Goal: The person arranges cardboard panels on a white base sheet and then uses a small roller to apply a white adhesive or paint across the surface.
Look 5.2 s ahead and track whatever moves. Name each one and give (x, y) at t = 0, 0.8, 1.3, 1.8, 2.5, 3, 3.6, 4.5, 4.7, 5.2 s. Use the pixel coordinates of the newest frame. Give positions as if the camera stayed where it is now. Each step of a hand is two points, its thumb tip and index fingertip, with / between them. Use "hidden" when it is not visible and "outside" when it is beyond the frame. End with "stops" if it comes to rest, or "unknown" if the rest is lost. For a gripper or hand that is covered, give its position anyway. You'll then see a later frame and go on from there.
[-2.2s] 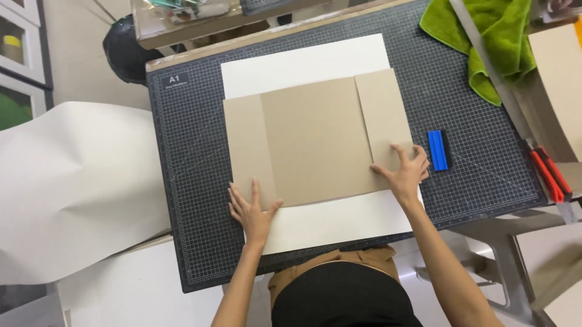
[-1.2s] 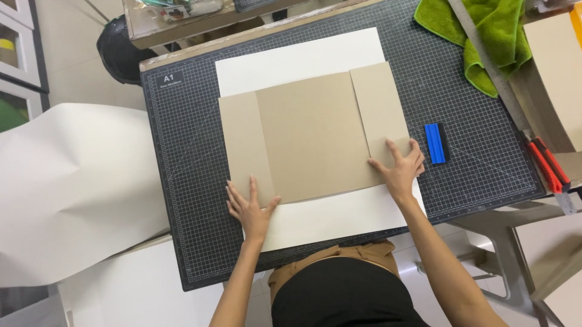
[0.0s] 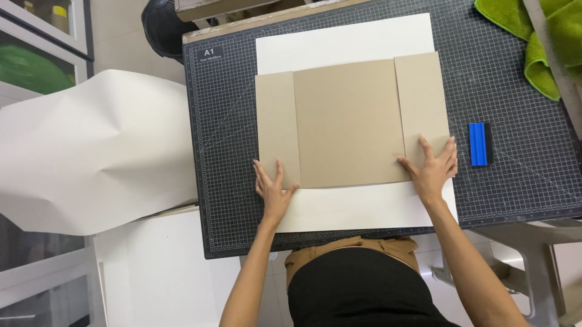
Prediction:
left hand: (299, 184)/(281, 159) (304, 183)/(282, 160) (304, 183)/(282, 160) (301, 184)/(282, 162) (299, 181)/(284, 165) (300, 186)/(299, 163) (303, 178)/(303, 159) (303, 171)/(288, 157) (303, 172)/(286, 156) (298, 168)/(282, 156)
right hand: (398, 157)/(420, 139) (399, 156)/(419, 139) (406, 154)/(418, 141) (405, 157)/(418, 145) (404, 157)/(426, 142) (404, 157)/(423, 147) (405, 156)/(402, 136) (405, 159)/(404, 139) (404, 158)/(403, 139) (429, 147)/(420, 141)

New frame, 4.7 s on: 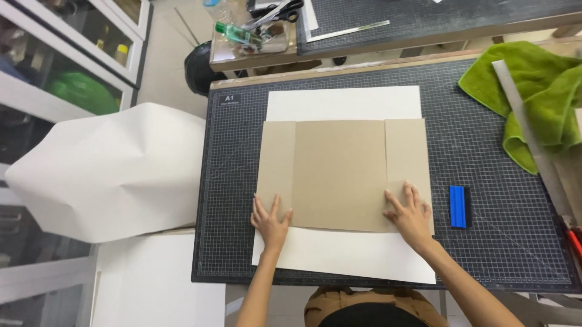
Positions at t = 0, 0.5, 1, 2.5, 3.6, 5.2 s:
left hand: (292, 211)/(278, 194) (290, 207)/(277, 193) (549, 219)/(554, 203) outside outside (533, 255)/(550, 251)
right hand: (385, 211)/(386, 193) (404, 204)/(398, 197) outside outside outside unknown

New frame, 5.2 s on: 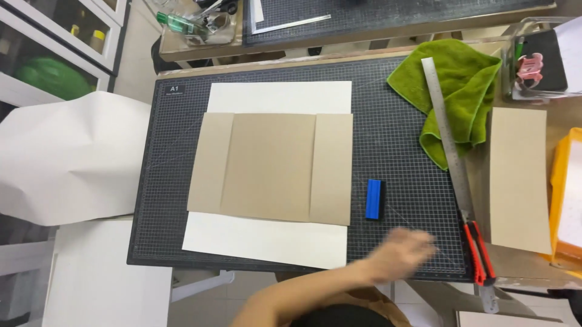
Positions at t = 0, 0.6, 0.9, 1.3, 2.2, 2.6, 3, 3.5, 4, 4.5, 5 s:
small paint roller with blue handle: hidden (300, 213) (280, 206) (272, 155) (307, 130) (310, 129) (316, 121) (318, 148) (326, 227) (326, 228) (326, 234)
left hand: (422, 255)/(436, 251) (315, 257)/(315, 222) (314, 249)/(320, 224) (315, 256)/(320, 226) (317, 258)/(316, 223) (317, 257)/(315, 223) (319, 257)/(317, 224) (319, 258)/(316, 223) (296, 206)/(306, 187) (318, 162)/(325, 161) (315, 161)/(323, 158)

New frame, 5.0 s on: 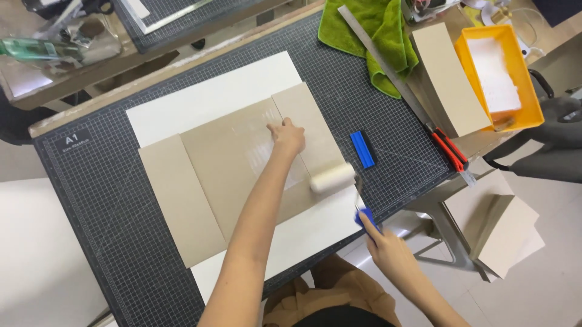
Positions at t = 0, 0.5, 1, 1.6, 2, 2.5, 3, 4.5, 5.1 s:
small paint roller with blue handle: (352, 195) (347, 184) (308, 125) (284, 112) (275, 123) (263, 126) (275, 157) (232, 144) (241, 158)
left hand: (298, 138)/(299, 132) (297, 135)/(301, 129) (227, 221)/(231, 202) (222, 227)/(232, 206) (224, 221)/(232, 203) (232, 223)/(234, 204) (231, 226)/(233, 206) (225, 222)/(229, 202) (214, 227)/(215, 201)
right hand: (365, 238)/(360, 211) (368, 224)/(355, 199) (321, 158)/(315, 137) (299, 142)/(292, 123) (292, 156)/(283, 137) (281, 158)/(273, 138) (288, 184)/(279, 162) (256, 192)/(241, 163) (261, 210)/(247, 180)

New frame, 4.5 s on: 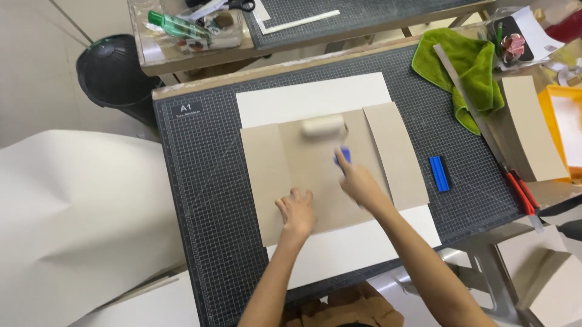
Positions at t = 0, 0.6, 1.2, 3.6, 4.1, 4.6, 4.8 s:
small paint roller with blue handle: (336, 142) (341, 156) (346, 184) outside outside outside outside
right hand: (348, 190)/(338, 160) (349, 208)/(341, 177) (361, 233)/(345, 198) outside outside outside outside

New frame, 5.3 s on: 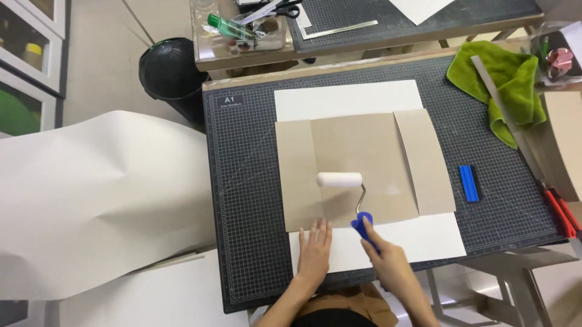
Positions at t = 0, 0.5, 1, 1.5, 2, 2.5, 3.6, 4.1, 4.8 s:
small paint roller with blue handle: (355, 202) (330, 129) (309, 140) (310, 164) (304, 130) (326, 242) (325, 226) (312, 166) (310, 150)
left hand: (321, 249)/(330, 223) (337, 242)/(338, 222) (338, 242)/(340, 226) (339, 244)/(345, 229) (338, 248)/(343, 228) (290, 179)/(311, 167) (320, 174)/(331, 168) (279, 182)/(289, 170) (293, 226)/(304, 214)
right hand: (364, 243)/(363, 219) (335, 155)/(333, 140) (313, 166)/(312, 151) (316, 191)/(314, 176) (307, 154)/(307, 139) (326, 297)/(328, 265) (322, 279)/(325, 246) (315, 195)/(314, 178) (310, 184)/(310, 166)

